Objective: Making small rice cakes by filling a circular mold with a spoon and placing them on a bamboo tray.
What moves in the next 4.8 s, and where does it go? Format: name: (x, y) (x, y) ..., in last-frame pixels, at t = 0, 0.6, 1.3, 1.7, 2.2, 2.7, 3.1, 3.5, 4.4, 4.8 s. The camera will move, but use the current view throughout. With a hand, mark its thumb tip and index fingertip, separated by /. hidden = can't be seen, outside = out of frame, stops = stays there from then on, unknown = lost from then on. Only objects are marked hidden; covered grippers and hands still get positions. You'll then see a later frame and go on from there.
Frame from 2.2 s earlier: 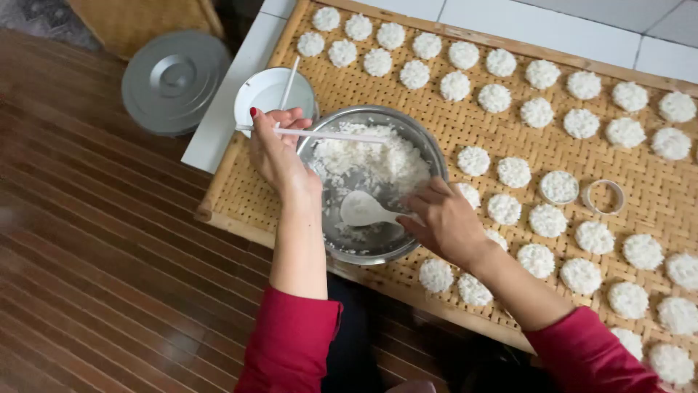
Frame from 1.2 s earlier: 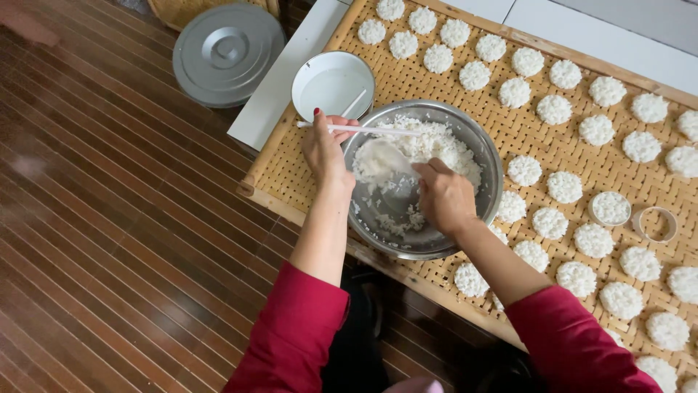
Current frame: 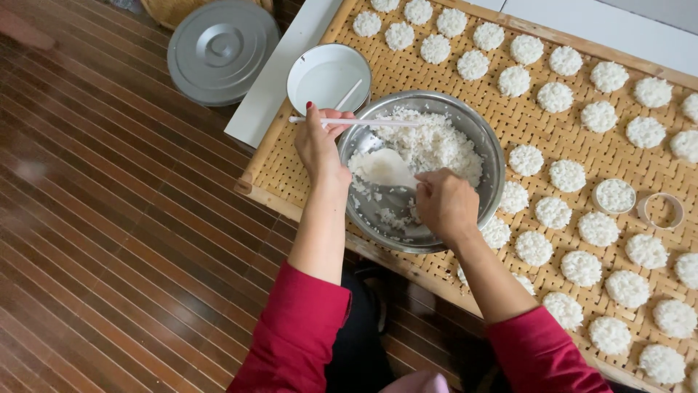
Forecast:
white plastic rice spoon: (395, 171) (385, 190) (416, 195) (438, 196) (441, 198) (602, 205) outside outside outside outside
white chopstick: (353, 121) (356, 122) (374, 111) (391, 99) (406, 95) (427, 102) (572, 154) (649, 172) (673, 188) (669, 170)
white chopstick: (342, 102) (346, 101) (357, 82) (369, 67) (387, 61) (418, 67) (576, 122) (661, 148) (688, 160) (677, 140)
left hand: (307, 105)/(337, 113) (310, 105)/(338, 115) (334, 88)/(364, 103) (354, 80)/(385, 90) (367, 78)/(400, 87) (393, 80)/(418, 94) (563, 147)/(572, 152) (659, 172)/(655, 176) (676, 189)/(678, 190) (669, 168)/(672, 175)
right hand: (422, 188)/(417, 181) (417, 199)/(408, 189) (446, 206)/(440, 197) (465, 213)/(459, 201) (470, 217)/(464, 206) (631, 243)/(626, 229) outside outside outside outside

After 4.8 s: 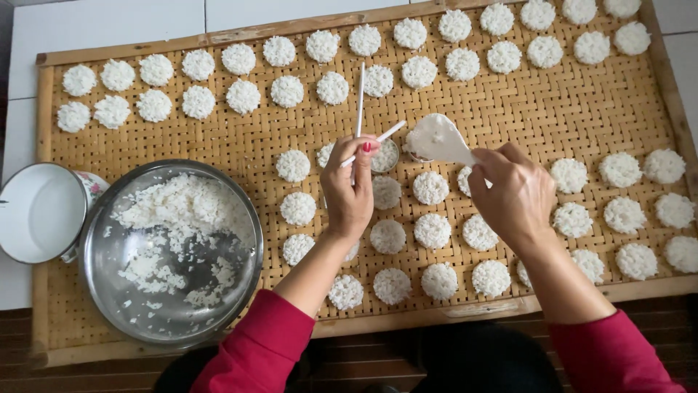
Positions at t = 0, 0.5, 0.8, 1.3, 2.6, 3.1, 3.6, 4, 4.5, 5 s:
white plastic rice spoon: (447, 144) (460, 142) (403, 162) (187, 278) (212, 273) stops
white chopstick: (373, 143) (339, 151) (243, 154) (191, 200) (365, 197) (382, 167) (387, 161) (391, 162) (391, 164) (388, 155)
white chopstick: (360, 115) (323, 123) (215, 129) (149, 182) (512, 134) (444, 178) (457, 167) (472, 148) (474, 145) (476, 136)
left hand: (368, 144)/(381, 144) (327, 150)/(345, 148) (218, 160)/(245, 144) (151, 221)/(176, 198) (366, 212)/(371, 188) (387, 169)/(392, 161) (387, 164)/(396, 157) (392, 166)/(399, 161) (392, 166)/(399, 159) (387, 158)/(395, 149)
right hand: (483, 165)/(474, 153) (502, 171)/(492, 158) (458, 185)/(445, 170) (242, 273)/(236, 258) (553, 123)/(534, 130) (450, 180)/(445, 178) (464, 169)/(456, 169) (492, 145)/(476, 146) (499, 136)/(481, 140) (502, 123)/(484, 130)

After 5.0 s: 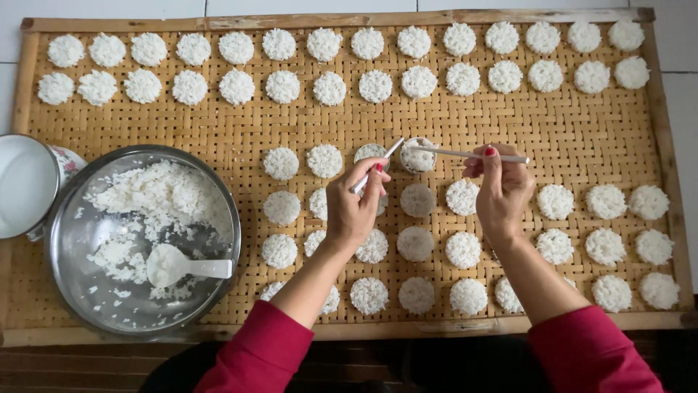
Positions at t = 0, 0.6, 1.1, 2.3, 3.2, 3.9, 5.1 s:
white chopstick: (377, 165) (364, 196) (353, 214) (360, 204) (403, 135) (381, 167) (352, 238)
white chopstick: (469, 154) (484, 175) (489, 184) (497, 171) (491, 143) (486, 162) (462, 162)
left hand: (376, 168)/(385, 160) (362, 198)/(376, 184) (339, 217)/(358, 199) (352, 210)/(367, 193) (400, 128)/(411, 131) (378, 165)/(393, 165) (332, 244)/(356, 230)
right hand: (496, 144)/(477, 149) (513, 173)/(494, 172) (524, 182)/(505, 183) (522, 170)/(502, 171) (518, 140)/(500, 140) (516, 157)/(494, 158) (480, 161)/(471, 159)

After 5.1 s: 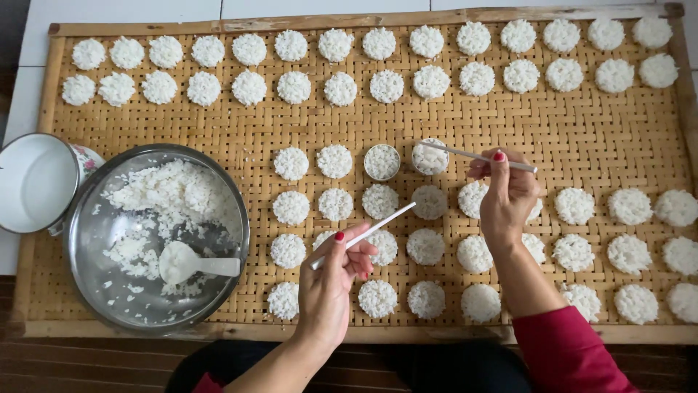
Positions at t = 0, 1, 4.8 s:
white chopstick: (363, 235) (367, 238) (377, 373)
white chopstick: (478, 156) (483, 171) (506, 182)
left hand: (342, 241)/(368, 226) (347, 243)/(373, 230) (394, 367)/(424, 383)
right hand: (497, 155)/(487, 153) (507, 168)/(495, 169) (526, 180)/(514, 184)

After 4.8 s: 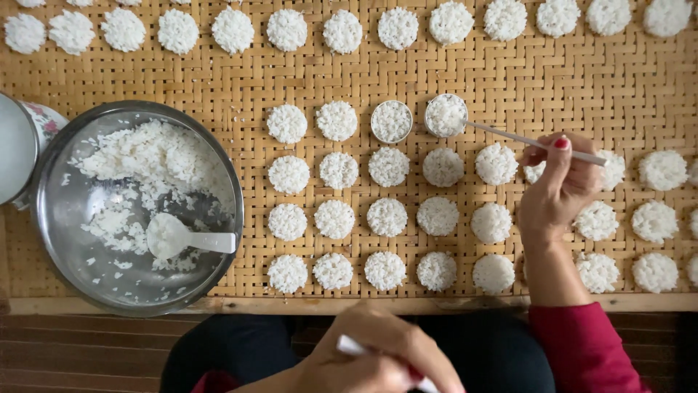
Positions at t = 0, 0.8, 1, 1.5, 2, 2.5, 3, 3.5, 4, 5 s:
white chopstick: (387, 366) (414, 285) (411, 281) (407, 280) stops
white chopstick: (534, 142) (524, 149) (537, 154) (519, 152) (528, 154) (518, 143) (519, 139) (517, 136) (520, 135) (512, 136)
left hand: (406, 357)/(441, 382) (383, 277)/(410, 287) (380, 276)/(409, 284) (378, 272)/(406, 281) (377, 266)/(404, 274) stops
right hand: (559, 140)/(545, 144) (551, 147)/(535, 150) (565, 150)/(548, 154) (548, 151)/(533, 153) (550, 150)/(534, 152) (549, 145)/(532, 146) (541, 140)/(530, 139) (539, 139)/(527, 136) (543, 139)/(531, 138) (528, 137)/(516, 133)

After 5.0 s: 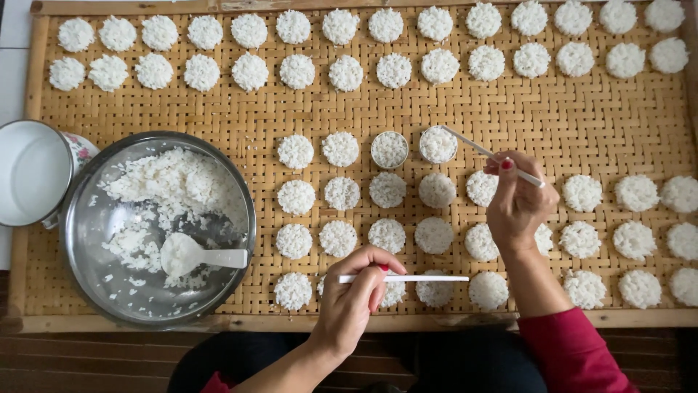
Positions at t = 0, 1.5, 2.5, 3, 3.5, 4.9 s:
white chopstick: (493, 156) (479, 174) (498, 171) (506, 170) (506, 164) (510, 155)
right hand: (507, 156)/(497, 153) (497, 172)/(485, 172) (520, 169)/(508, 169) (531, 169)/(519, 168) (529, 165)/(517, 164) (532, 155)/(520, 156)

